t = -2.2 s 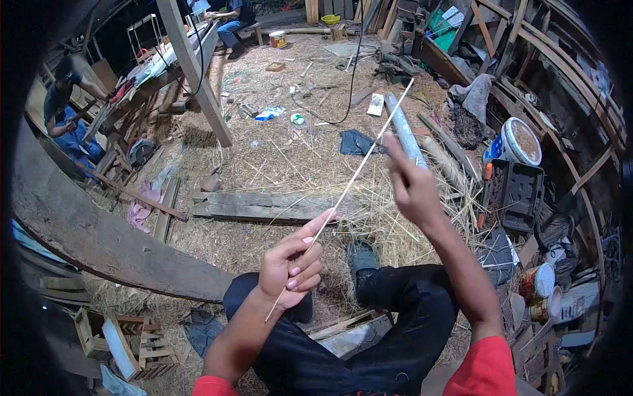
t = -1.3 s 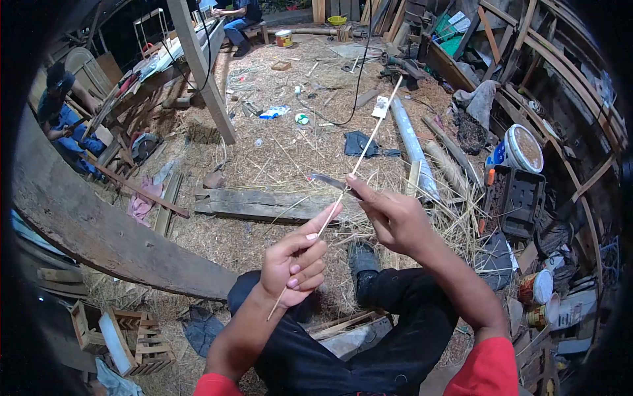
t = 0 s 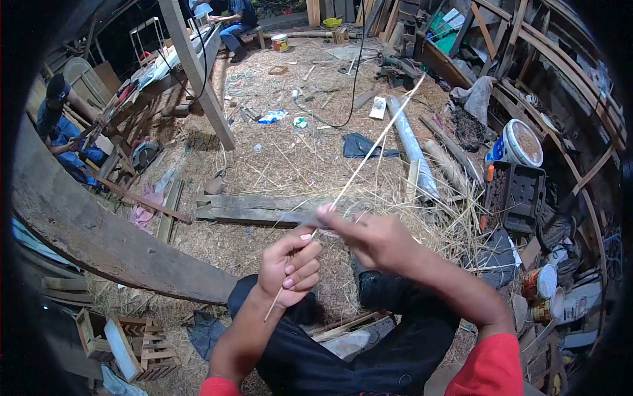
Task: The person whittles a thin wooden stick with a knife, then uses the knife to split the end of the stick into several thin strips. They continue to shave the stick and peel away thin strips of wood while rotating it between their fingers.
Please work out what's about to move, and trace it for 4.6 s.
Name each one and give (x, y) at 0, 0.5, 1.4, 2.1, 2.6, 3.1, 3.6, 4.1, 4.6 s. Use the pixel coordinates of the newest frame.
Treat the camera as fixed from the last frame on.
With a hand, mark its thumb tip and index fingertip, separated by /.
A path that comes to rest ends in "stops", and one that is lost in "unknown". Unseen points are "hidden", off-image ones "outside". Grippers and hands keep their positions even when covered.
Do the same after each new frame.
thin wooden stick: (338, 198) (329, 203) (336, 214) (347, 188) (346, 191) (364, 186) (360, 167) (361, 203) (322, 217)
knife with dark handle: (331, 227) (342, 217) (388, 161) (346, 216) (344, 211) (365, 185) (345, 213) (384, 179) (330, 230)
left hand: (306, 239)/(326, 210) (303, 236)/(325, 206) (308, 246)/(333, 214) (308, 236)/(332, 203) (310, 234)/(333, 205) (310, 243)/(339, 214) (306, 239)/(329, 206) (326, 263)/(341, 242) (308, 237)/(326, 207)
right hand: (351, 236)/(325, 206) (357, 226)/(337, 204) (390, 175)/(383, 144) (362, 232)/(337, 201) (358, 224)/(338, 196) (370, 199)/(361, 171) (357, 231)/(335, 197) (367, 182)/(362, 165) (345, 242)/(325, 207)

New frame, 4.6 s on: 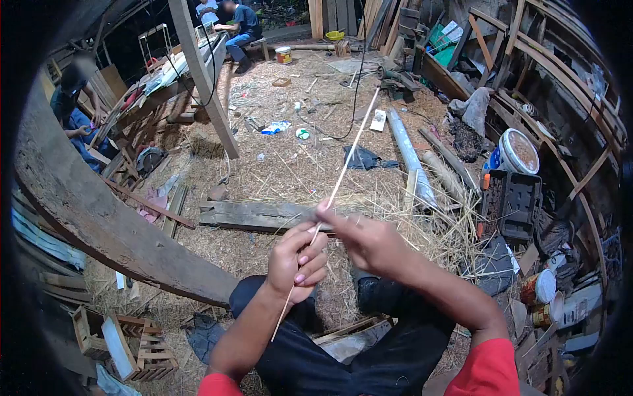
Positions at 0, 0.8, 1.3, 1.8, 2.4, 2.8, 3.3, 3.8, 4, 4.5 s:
thin wooden stick: (324, 213) (337, 219) (322, 239) (317, 232) (318, 243) (329, 239) (328, 248) (323, 243) (324, 241) (321, 249)
knife with dark handle: (331, 225) (369, 173) (336, 218) (337, 222) (347, 209) (362, 197) (351, 202) (359, 193) (347, 209) (378, 175)
left hand: (312, 230)/(329, 205) (316, 246)/(334, 219) (316, 231)/(336, 212) (310, 235)/(330, 208) (317, 237)/(332, 209) (323, 246)/(336, 214) (331, 235)/(341, 215) (326, 229)/(342, 211) (326, 234)/(341, 211) (325, 242)/(341, 220)
right hand: (345, 237)/(327, 203) (370, 191)/(364, 163) (349, 239)/(335, 199) (351, 236)/(330, 200) (357, 223)/(343, 186) (364, 209)/(362, 168) (362, 216)/(354, 189) (366, 206)/(355, 169) (361, 215)/(349, 180) (378, 185)/(371, 155)

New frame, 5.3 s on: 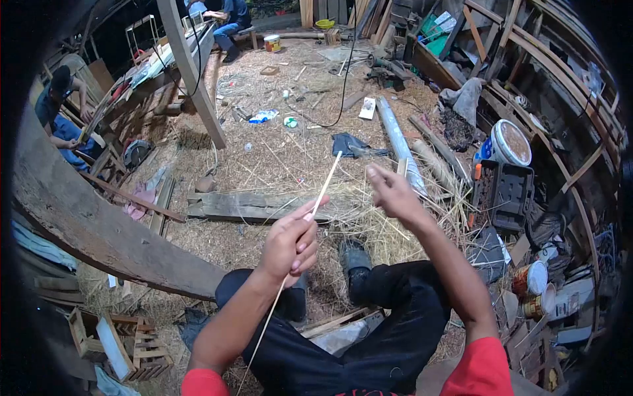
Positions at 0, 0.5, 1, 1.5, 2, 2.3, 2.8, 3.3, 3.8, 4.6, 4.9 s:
thin wooden stick: (292, 261) (297, 252) (300, 231) (309, 245) (327, 233) (312, 218) (323, 228) (316, 228) (318, 221) (318, 225) (316, 215)
knife with dark handle: (376, 173) (383, 160) (310, 217) (397, 156) (397, 150) (315, 223) (375, 167) (345, 188) (344, 193) (355, 179) (338, 203)
left hand: (310, 219)/(326, 202) (308, 230)/(327, 212) (297, 226)/(318, 200) (310, 241)/(326, 216) (319, 240)/(336, 219) (304, 224)/(321, 200) (311, 243)/(332, 218) (305, 238)/(329, 212) (306, 233)/(325, 206) (304, 248)/(325, 214) (303, 242)/(322, 208)
right hand: (369, 170)/(370, 166) (373, 157)/(373, 147) (333, 234)/(309, 203) (392, 159)/(388, 151) (386, 153)/(382, 151) (338, 241)/(314, 210) (382, 186)/(370, 152) (355, 210)/(339, 178) (352, 215)/(334, 180) (360, 199)/(350, 163) (346, 211)/(338, 175)

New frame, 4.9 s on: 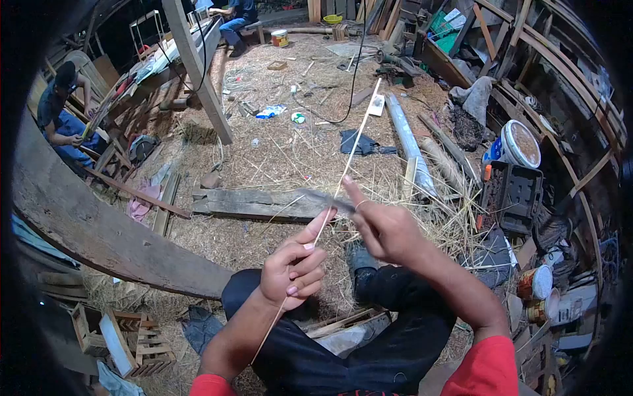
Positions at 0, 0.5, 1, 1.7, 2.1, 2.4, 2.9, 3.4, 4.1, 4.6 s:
thin wooden stick: (325, 221) (347, 241) (348, 249) (316, 261) (320, 257) (309, 256) (313, 265) (315, 271) (346, 247) (326, 223)
knife with dark handle: (348, 208) (413, 151) (399, 159) (343, 214) (395, 179) (378, 201) (371, 182) (373, 182) (431, 143) (325, 236)
left hand: (311, 249)/(332, 212) (327, 265)/(348, 234) (347, 251)/(361, 229) (331, 239)/(342, 210) (325, 238)/(335, 207) (320, 232)/(333, 202) (322, 245)/(338, 216) (326, 253)/(344, 223) (338, 260)/(361, 242) (307, 251)/(329, 217)
right hand: (357, 216)/(349, 179) (417, 148)/(416, 132) (390, 165)/(379, 177) (356, 221)/(355, 218) (387, 175)/(382, 190) (371, 206)/(374, 206) (371, 192)/(376, 190) (375, 186)/(377, 189) (418, 136)/(417, 144) (348, 254)/(323, 225)

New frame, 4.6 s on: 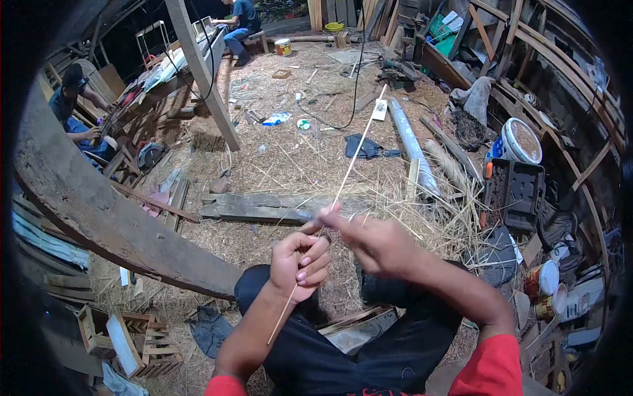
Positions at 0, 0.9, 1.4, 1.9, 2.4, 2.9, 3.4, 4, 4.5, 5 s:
thin wooden stick: (330, 212) (340, 203) (340, 212) (357, 244) (307, 258) (305, 257) (287, 160) (303, 143) (310, 154) (299, 157)
knife with dark handle: (329, 223) (351, 212) (361, 185) (408, 154) (401, 183) (382, 180) (366, 170) (328, 108) (349, 97) (314, 129)
left hand: (313, 237)/(333, 207) (319, 241)/(338, 208) (322, 244)/(344, 213) (337, 272)/(352, 255) (317, 221)/(327, 212) (319, 217)/(320, 208) (289, 113)/(297, 103) (303, 116)/(313, 108) (314, 134)/(328, 130) (307, 129)/(317, 123)
right hand: (352, 240)/(327, 211) (366, 229)/(341, 197) (370, 205)/(354, 171) (392, 158)/(398, 135) (392, 194)/(402, 153) (378, 179)/(383, 166) (358, 181)/(361, 150) (324, 110)/(321, 93) (334, 102)/(337, 106) (322, 134)/(316, 112)

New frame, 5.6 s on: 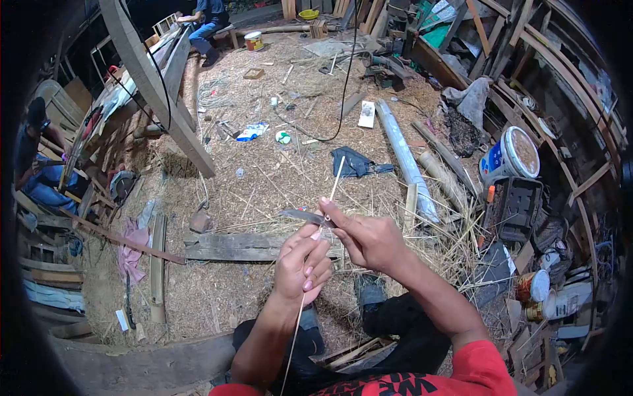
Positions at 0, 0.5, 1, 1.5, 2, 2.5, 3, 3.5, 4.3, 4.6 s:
thin wooden stick: (310, 270) (306, 280) (299, 277) (306, 274) (317, 278) (317, 279) (310, 282) (301, 274) (306, 278) (309, 278)
knife with dark handle: (327, 223) (392, 157) (345, 197) (323, 235) (397, 158) (379, 178) (362, 189) (332, 212) (366, 190) (339, 220)
left hand: (314, 235)/(329, 218) (316, 245)/(327, 211) (308, 240)/(323, 210) (312, 234)/(327, 211) (331, 249)/(343, 218) (330, 251)/(346, 222) (323, 247)/(339, 217) (307, 228)/(317, 202) (319, 236)/(332, 210) (320, 240)/(335, 219)
right hand: (342, 229)/(327, 200) (384, 164)/(384, 142) (345, 210)/(335, 179) (331, 246)/(313, 215) (395, 168)/(389, 142) (378, 188)/(371, 164) (362, 201)/(355, 171) (340, 226)/(329, 195) (363, 207)/(355, 176) (348, 233)/(333, 204)

